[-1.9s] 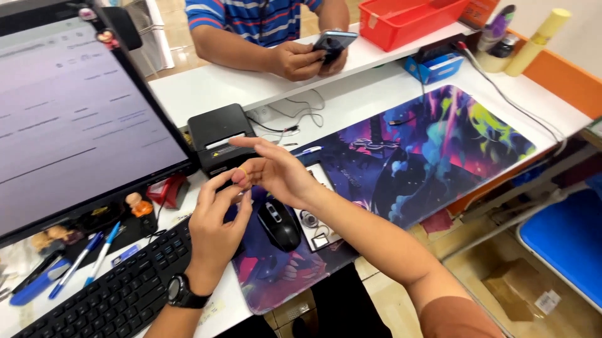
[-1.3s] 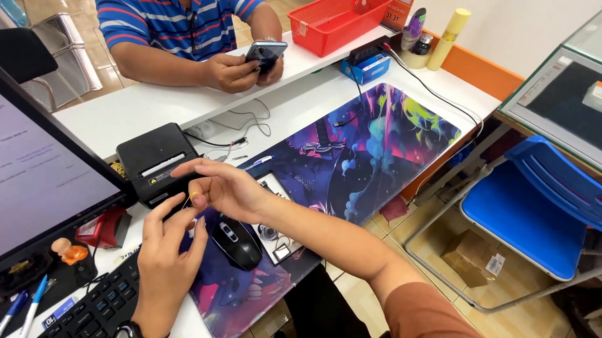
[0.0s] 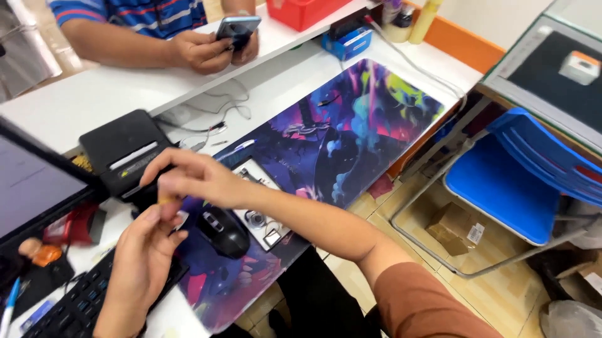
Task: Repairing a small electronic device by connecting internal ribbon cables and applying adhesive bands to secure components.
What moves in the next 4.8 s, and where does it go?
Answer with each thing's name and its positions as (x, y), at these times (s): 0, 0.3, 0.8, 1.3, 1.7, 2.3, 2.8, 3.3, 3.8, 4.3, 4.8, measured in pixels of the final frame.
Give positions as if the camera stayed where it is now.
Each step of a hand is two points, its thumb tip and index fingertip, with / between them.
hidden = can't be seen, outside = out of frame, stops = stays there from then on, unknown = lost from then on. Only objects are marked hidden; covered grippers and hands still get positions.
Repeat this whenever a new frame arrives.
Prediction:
thin yellow band: (166, 198) (154, 187) (151, 178) hidden hidden hidden hidden hidden hidden hidden hidden
left hand: (155, 211)/(174, 206) (162, 207)/(155, 206) (141, 203)/(137, 196) (138, 200)/(136, 193) (180, 212)/(154, 194) (182, 212)/(160, 199) (177, 211)/(167, 204) (176, 209)/(160, 202) (177, 208)/(153, 207) (174, 210)/(152, 211) (170, 208)/(151, 208)
right hand: (162, 180)/(146, 184) (160, 154)/(139, 160) (169, 147)/(135, 153) (197, 115)/(193, 110) (150, 200)/(135, 197) (148, 202)/(136, 199) (188, 133)/(174, 141) (159, 187)/(158, 190) (154, 208)/(157, 207) (154, 211)/(154, 213) (153, 212)/(153, 213)

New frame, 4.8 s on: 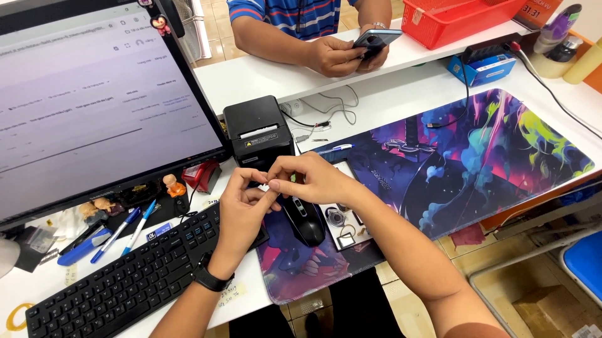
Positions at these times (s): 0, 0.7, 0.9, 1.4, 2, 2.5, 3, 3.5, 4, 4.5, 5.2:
left hand: (278, 186)/(264, 181) (276, 184)/(263, 182) (275, 183)/(263, 182) (273, 183)/(263, 181) (285, 193)/(263, 180) (288, 197)/(262, 187) (289, 196)/(263, 191) (288, 193)/(262, 198) (286, 190)/(263, 207) (278, 185)/(259, 202) (281, 188)/(270, 173)
right hand: (269, 185)/(268, 186) (270, 186)/(267, 185) (270, 187)/(267, 184) (268, 187)/(265, 181) (277, 176)/(268, 178) (279, 180)/(269, 183) (280, 180)/(267, 182) (280, 179)/(268, 182) (281, 181)/(268, 183) (278, 179)/(266, 180) (278, 174)/(259, 162)

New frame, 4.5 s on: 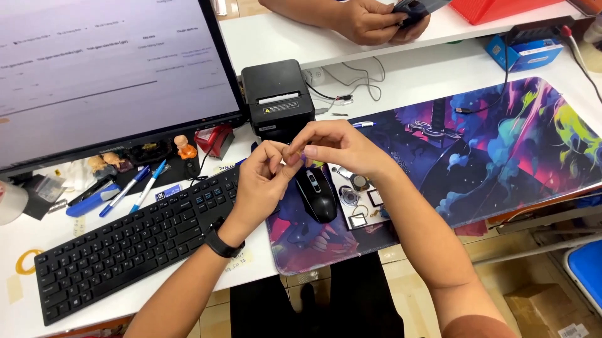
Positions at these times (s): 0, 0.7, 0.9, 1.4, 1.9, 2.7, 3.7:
left hand: (298, 157)/(277, 173) (301, 161)/(291, 143) (297, 160)/(293, 137) (297, 160)/(289, 148) (298, 162)/(291, 153) (298, 165)/(289, 158) (300, 167)/(290, 159)
right hand: (302, 151)/(287, 151) (302, 146)/(282, 130) (309, 139)/(287, 116) (300, 145)/(283, 128) (300, 154)/(287, 138) (298, 158)/(286, 144) (302, 157)/(288, 146)

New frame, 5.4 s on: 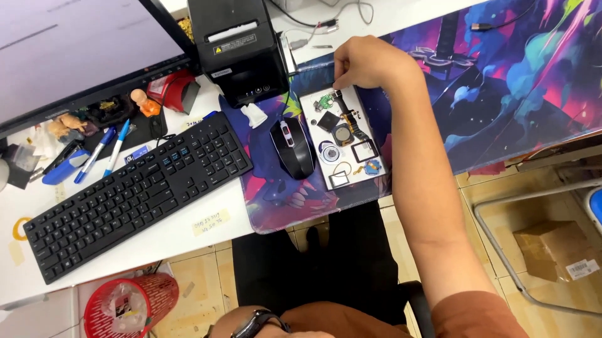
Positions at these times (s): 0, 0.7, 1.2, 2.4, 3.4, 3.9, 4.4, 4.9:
black computer mouse: (293, 147) (295, 149) (286, 156) (290, 125) (374, 46) (378, 41) (376, 49) (370, 42)
white tray of electronic parts: (340, 137) (344, 141) (336, 139) (340, 164) (345, 161) (320, 158) (310, 158) (302, 161)
left hand: outside (314, 159)/(304, 135) (294, 166)/(297, 146) (303, 142)/(276, 116) (376, 143)/(331, 100) (341, 138)/(303, 100) (335, 140)/(313, 107) outside/(294, 337)
right hand: (338, 88)/(343, 86) (343, 92)/(350, 92) (343, 90)/(348, 90) (338, 119)/(339, 103) (365, 23)/(373, 10) (369, 23)/(378, 8) (373, 26)/(383, 22) (369, 11)/(375, 7)

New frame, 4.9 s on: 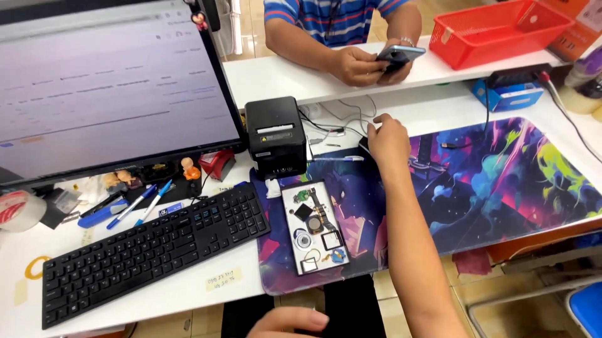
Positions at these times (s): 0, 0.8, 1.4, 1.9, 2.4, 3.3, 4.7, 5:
thin yellow band: hidden (265, 161) (268, 162) (266, 161) (266, 161) (278, 171) (282, 169) (277, 168)
left hand: outside (272, 171)/(264, 152) (263, 167)/(259, 155) (263, 166)/(261, 153) (262, 165)/(264, 154) (280, 178)/(274, 160) (276, 176)/(277, 180) (269, 171)/(277, 162)
right hand: (370, 127)/(374, 125) (300, 164)/(272, 151) (296, 173)/(274, 147) (297, 168)/(277, 146) (291, 167)/(283, 150) (283, 171)/(282, 155) (288, 163)/(282, 162) (302, 178)/(298, 171)

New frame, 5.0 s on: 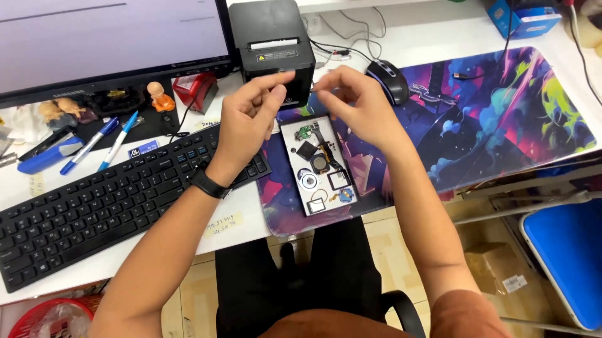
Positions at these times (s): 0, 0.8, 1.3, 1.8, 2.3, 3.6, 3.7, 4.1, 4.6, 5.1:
thin yellow band: (289, 87) (268, 83) (301, 101) (302, 95) (301, 96) (298, 97) (299, 97) (300, 97) (299, 98) (294, 96)
left hand: (282, 91)/(291, 78) (278, 93)/(280, 67) (300, 108)/(304, 97) (297, 99)/(300, 95) (300, 99)/(297, 92) (296, 95)/(295, 94) (298, 97)/(295, 94) (298, 96)/(296, 95) (296, 96)/(298, 95) (289, 94)/(293, 92)
right hand: (318, 101)/(314, 92) (299, 140)/(299, 133) (303, 105)/(298, 98) (304, 98)/(299, 91) (303, 98)/(300, 89) (300, 101)/(298, 88) (301, 100)/(298, 88) (300, 103)/(298, 90) (303, 101)/(300, 89) (310, 105)/(307, 97)

